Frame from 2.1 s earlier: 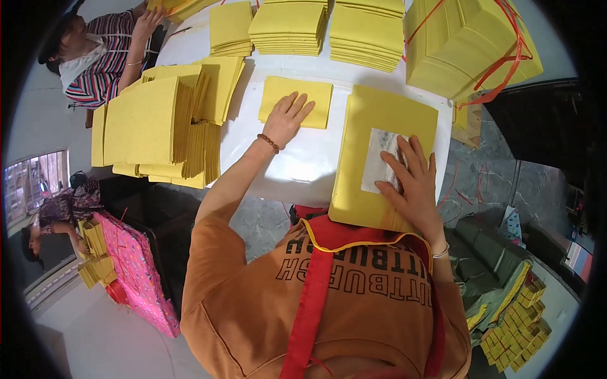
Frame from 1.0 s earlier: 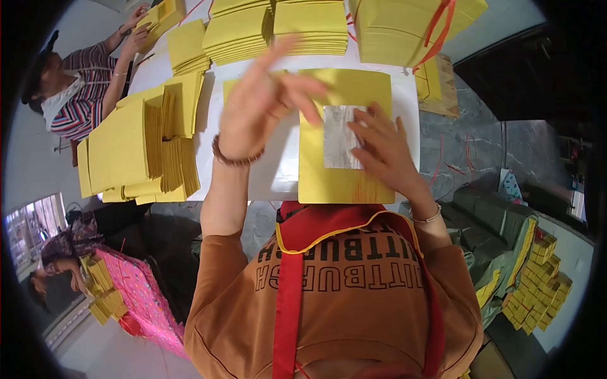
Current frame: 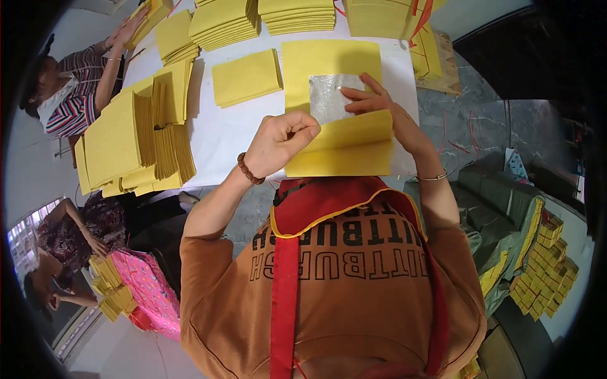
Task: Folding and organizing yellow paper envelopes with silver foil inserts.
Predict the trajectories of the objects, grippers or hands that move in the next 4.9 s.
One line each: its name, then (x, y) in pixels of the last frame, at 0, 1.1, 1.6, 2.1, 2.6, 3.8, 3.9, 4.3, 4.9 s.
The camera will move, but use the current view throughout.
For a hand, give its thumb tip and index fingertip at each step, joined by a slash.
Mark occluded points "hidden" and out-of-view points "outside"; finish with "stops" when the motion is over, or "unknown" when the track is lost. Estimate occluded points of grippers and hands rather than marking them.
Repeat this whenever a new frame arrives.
yellow paper sheet with silver foil square: (337, 106) (334, 101) (338, 118) (336, 120) (336, 95) (336, 92) (334, 92) stops
left hand: (314, 130)/(312, 134) (285, 146)/(303, 111) (297, 144)/(314, 131) (301, 148)/(308, 133) (298, 102)/(299, 95) (352, 113)/(358, 76) (350, 115)/(355, 77) (334, 103)/(340, 68) (325, 122)/(328, 78)
right hand: (381, 97)/(350, 111) (363, 126)/(347, 97) (373, 150)/(357, 130) (368, 152)/(350, 138) (366, 114)/(369, 86) (362, 102)/(362, 82) (363, 101)/(366, 78) (323, 122)/(324, 81) (326, 117)/(327, 77)

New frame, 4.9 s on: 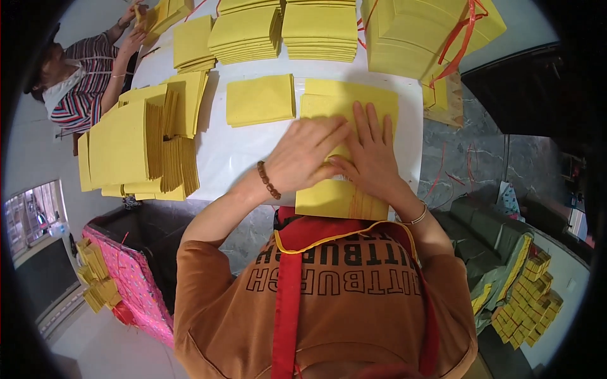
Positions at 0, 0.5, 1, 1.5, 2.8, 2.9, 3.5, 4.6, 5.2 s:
yellow paper sheet with silver foil square: (347, 131) (347, 136) (260, 90) (265, 99) (263, 93) stops
left hand: (337, 164)/(346, 122) (347, 155)/(359, 128) (258, 106)/(263, 84) (264, 121)/(270, 97) (277, 114)/(274, 91) (278, 113)/(275, 91) (293, 138)/(308, 130) (330, 207)/(340, 186) (329, 170)/(330, 170)
right hand: (337, 157)/(344, 118) (424, 128)/(427, 91) (422, 134)/(419, 110) (409, 137)/(408, 118) (378, 158)/(379, 135) (376, 160)/(376, 137) (392, 140)/(392, 125) (365, 160)/(351, 146) (390, 138)/(361, 132)

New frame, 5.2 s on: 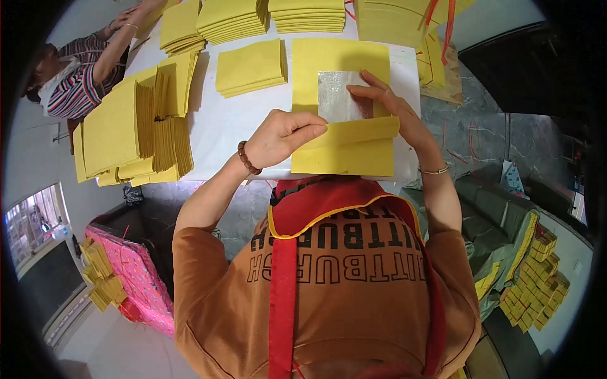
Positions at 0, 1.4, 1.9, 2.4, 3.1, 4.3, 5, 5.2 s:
yellow paper sheet with silver foil square: (343, 104) (344, 97) (345, 117) (341, 88) stops
left hand: (321, 131)/(323, 132) (309, 139)/(321, 119) (310, 146)/(323, 132) (309, 104)/(309, 89) (309, 100)/(285, 62) (362, 128)/(370, 91) (331, 102)/(335, 66) (323, 115)/(335, 88)
right hand: (384, 94)/(353, 93) (370, 128)/(356, 100) (379, 146)/(365, 133) (373, 110)/(369, 90) (376, 101)/(375, 87) (536, 85)/(557, 95) (329, 117)/(339, 79) (330, 119)/(336, 82)

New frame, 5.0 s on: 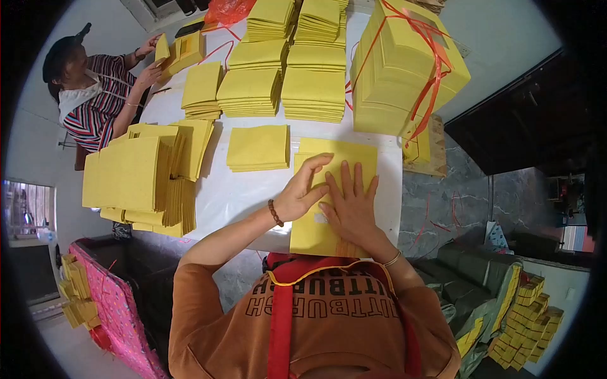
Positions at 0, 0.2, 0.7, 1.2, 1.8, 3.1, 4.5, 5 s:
yellow paper sheet with silver foil square: (335, 184) (335, 184) (332, 183) (333, 181) (257, 146) stops
left hand: (326, 194)/(332, 164) (318, 205)/(330, 184) (325, 214)/(343, 189) (328, 200)/(344, 180) (251, 156)/(261, 140) (279, 192)/(294, 176) (306, 214)/(306, 218) (308, 213)/(310, 210)
right hand: (323, 205)/(334, 173) (323, 207)/(331, 176) (381, 185)/(389, 153) (396, 184)/(393, 169) (393, 187)/(390, 175) (354, 211)/(350, 198) (379, 192)/(346, 189) (359, 219)/(348, 192)

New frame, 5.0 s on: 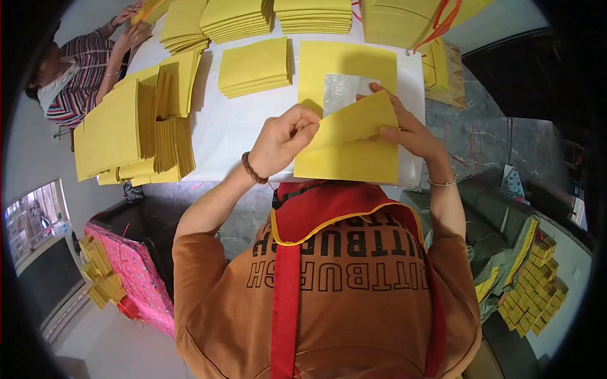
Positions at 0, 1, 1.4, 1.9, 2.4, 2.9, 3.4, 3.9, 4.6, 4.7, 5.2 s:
yellow paper sheet with silver foil square: (347, 106) (349, 102) (349, 108) (346, 126) (343, 98) (342, 102) (343, 105) (345, 105) (349, 128) (348, 132) (351, 135)
left hand: (315, 128)/(318, 126) (318, 134)/(317, 124) (306, 131)/(322, 112) (310, 155)/(316, 136) (308, 108)/(311, 106) (308, 108)/(308, 94) (309, 106)/(290, 81) (309, 104)/(290, 82) (310, 152)/(316, 126) (317, 158)/(325, 135) (322, 156)/(330, 142)
right hand: (379, 135)/(363, 104) (378, 133)/(363, 109) (371, 131)/(362, 113) (372, 154)/(361, 136) (376, 116)/(377, 91) (374, 117)/(374, 97) (374, 123)/(372, 110) (379, 123)/(377, 107) (379, 153)/(377, 125) (373, 158)/(369, 130) (377, 161)/(366, 143)

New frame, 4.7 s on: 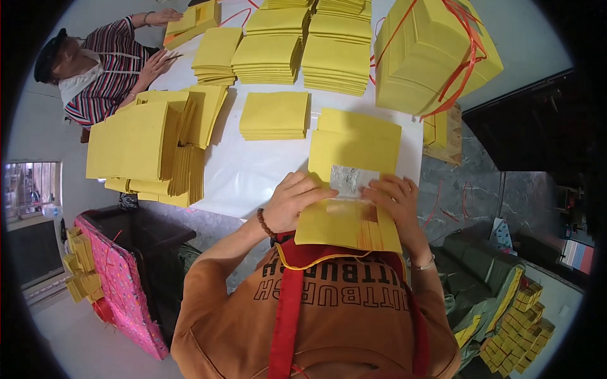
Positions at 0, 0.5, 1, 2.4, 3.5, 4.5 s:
yellow paper sheet with silver foil square: (352, 190) (354, 194) (355, 194) (354, 170) (356, 171) (358, 167)
left hand: (323, 211)/(332, 192) (327, 209)/(336, 198) (327, 214)/(333, 199) (326, 173)/(331, 161) (333, 192)/(355, 185) (358, 197)/(370, 173)
right hand: (370, 216)/(370, 191) (373, 218)/(366, 201) (377, 221)/(372, 203) (383, 188)/(386, 172) (350, 229)/(355, 202) (399, 207)/(406, 180)

